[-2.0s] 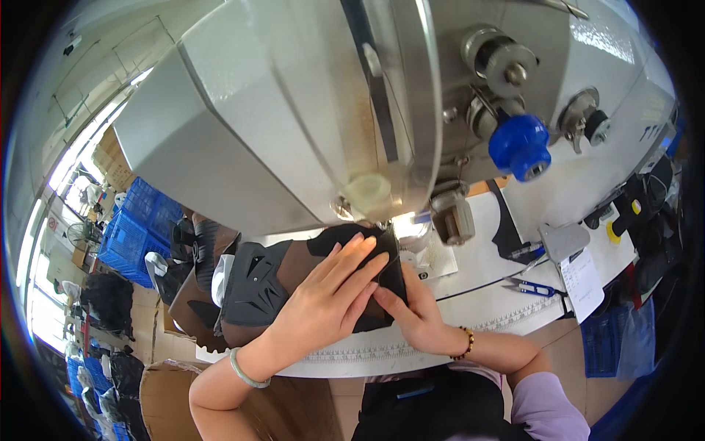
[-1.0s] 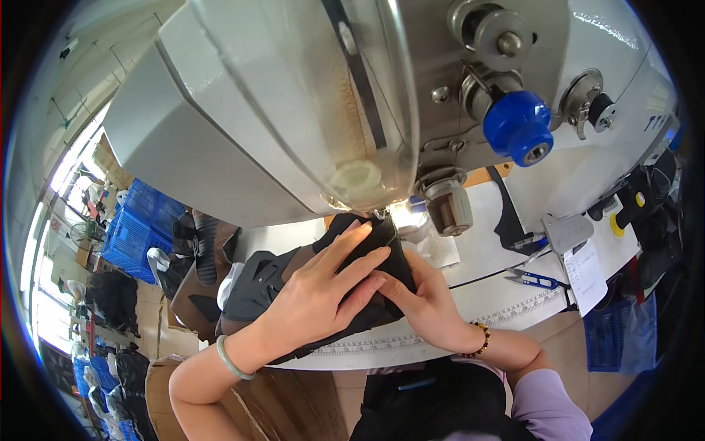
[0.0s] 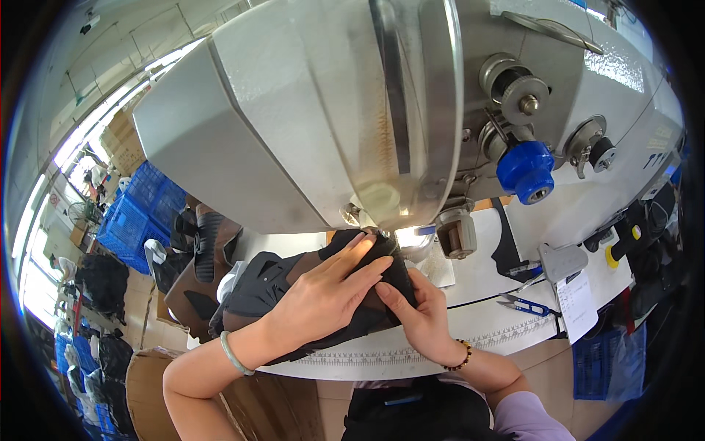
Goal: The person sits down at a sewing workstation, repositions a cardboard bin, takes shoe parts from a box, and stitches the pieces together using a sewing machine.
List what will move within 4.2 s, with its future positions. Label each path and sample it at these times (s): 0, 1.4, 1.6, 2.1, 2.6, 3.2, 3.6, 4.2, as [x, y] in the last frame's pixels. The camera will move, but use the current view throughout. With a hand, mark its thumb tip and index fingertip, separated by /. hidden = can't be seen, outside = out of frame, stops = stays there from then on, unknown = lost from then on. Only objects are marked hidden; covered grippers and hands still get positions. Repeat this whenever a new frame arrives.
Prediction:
brown and black boot upper: [305, 289] [314, 302] [320, 309] [339, 340] [351, 341] [345, 341] [341, 335] [329, 333]
left hand: [366, 283]/[386, 260] [366, 268]/[378, 246] [349, 291]/[343, 246] [355, 366]/[362, 283] [365, 360]/[370, 286] [364, 357]/[371, 291] [352, 255]/[347, 224] [380, 254]/[377, 247]
right hand: [383, 289]/[380, 282] [380, 298]/[376, 275] [388, 318]/[383, 291] [402, 336]/[399, 316] [418, 300]/[402, 290] [398, 298]/[390, 293] [400, 301]/[395, 302] [404, 302]/[400, 306]

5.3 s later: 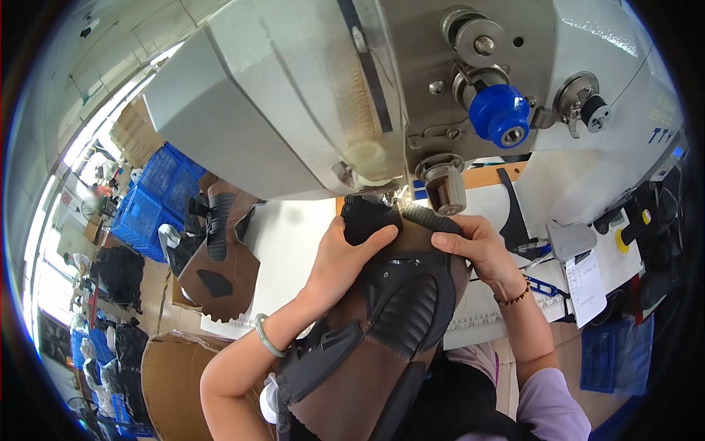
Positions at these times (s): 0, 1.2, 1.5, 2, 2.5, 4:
brown and black boot upper: [369, 325] [357, 321] [351, 318] [340, 315] [330, 314] [310, 298]
left hand: [395, 230]/[372, 229] [383, 223]/[367, 227] [381, 219]/[367, 224] [381, 218]/[376, 215] [373, 227]/[374, 214] [346, 213]/[349, 223]

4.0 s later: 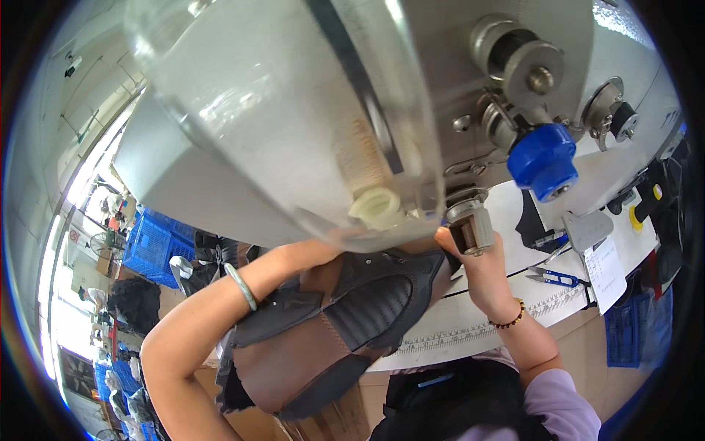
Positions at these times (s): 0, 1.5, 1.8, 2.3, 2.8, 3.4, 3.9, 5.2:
brown and black boot upper: [331, 325] [329, 297] [327, 302] [339, 306] [329, 295] [331, 284] [358, 304] [355, 306]
left hand: [355, 233]/[359, 239] [389, 301]/[399, 269] [395, 304]/[398, 269] [421, 300]/[402, 262] [405, 299]/[392, 258] [391, 286]/[384, 251] [376, 283]/[383, 263] [390, 288]/[396, 265]
right hand: [437, 233]/[430, 238] [432, 266]/[415, 259] [421, 267]/[412, 254] [436, 259]/[428, 248] [427, 261]/[419, 249] [415, 298]/[410, 276] [424, 311]/[419, 312] [413, 267]/[401, 245]

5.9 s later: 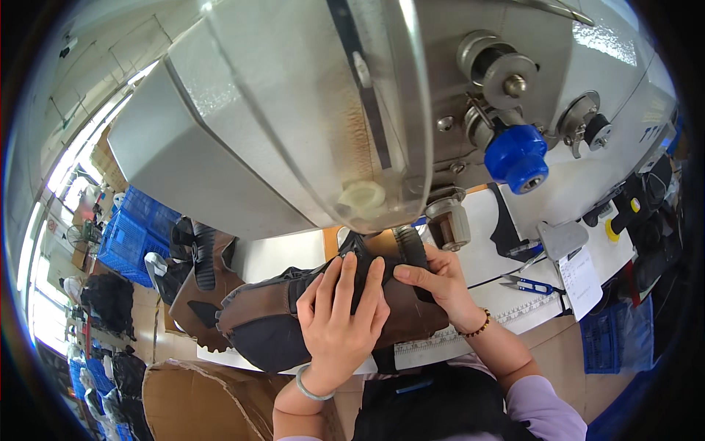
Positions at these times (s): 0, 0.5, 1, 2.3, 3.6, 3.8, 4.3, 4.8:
brown and black boot upper: [331, 303] [325, 298] [329, 294] [338, 286] [342, 296] [341, 297] [339, 292] [340, 291]
left hand: [372, 291]/[374, 263] [363, 283]/[374, 256] [380, 274]/[374, 246] [378, 269]/[371, 244] [383, 286]/[381, 254] [382, 283]/[381, 252] [383, 281]/[380, 250] [382, 280]/[380, 246]
right hand: [398, 270]/[387, 255] [397, 265]/[386, 246] [396, 268]/[388, 259] [395, 266]/[388, 254] [402, 263]/[401, 259] [399, 261]/[401, 259] [400, 262]/[394, 254] [409, 257]/[405, 259]

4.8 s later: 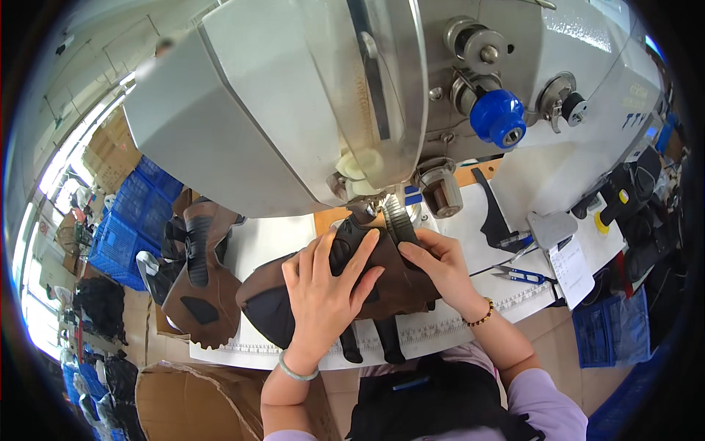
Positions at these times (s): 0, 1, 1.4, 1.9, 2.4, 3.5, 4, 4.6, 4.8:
brown and black boot upper: [334, 281] [334, 281] [335, 275] [332, 277] [326, 281] [330, 278] [349, 265] [344, 283] [333, 279]
left hand: [375, 270]/[373, 235] [374, 275]/[374, 243] [370, 268]/[371, 236] [242, 286]/[242, 291] [236, 287]/[239, 282] [254, 283]/[246, 274] [271, 263]/[265, 261] [275, 273]/[269, 262] [265, 276]/[258, 274]
right hand: [401, 247]/[397, 250] [395, 252]/[400, 260] [393, 244]/[393, 251] [402, 243]/[404, 257] [399, 240]/[410, 263] [401, 240]/[404, 258] [452, 230]/[439, 223] [380, 246]/[360, 238] [438, 238]/[424, 231]

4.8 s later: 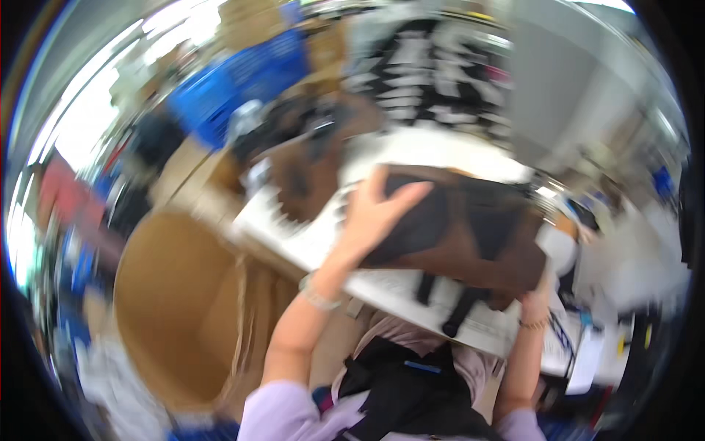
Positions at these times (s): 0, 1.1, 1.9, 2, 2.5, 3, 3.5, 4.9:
brown and black boot upper: [452, 232] [468, 228] [466, 222] [468, 221] [467, 220] [470, 226] [469, 220] [465, 214]
left hand: [421, 187]/[401, 183] [404, 192]/[395, 179] [414, 173]/[406, 170] [413, 174]/[404, 172] [412, 166]/[407, 166] [408, 171]/[403, 173] [413, 165]/[405, 168] [399, 177]/[380, 173]
right hand: [535, 258]/[528, 246] [527, 239]/[512, 246] [527, 233]/[513, 247] [529, 232]/[515, 246] [531, 231]/[517, 240] [532, 232]/[519, 239] [533, 229]/[520, 239] [535, 233]/[526, 248]

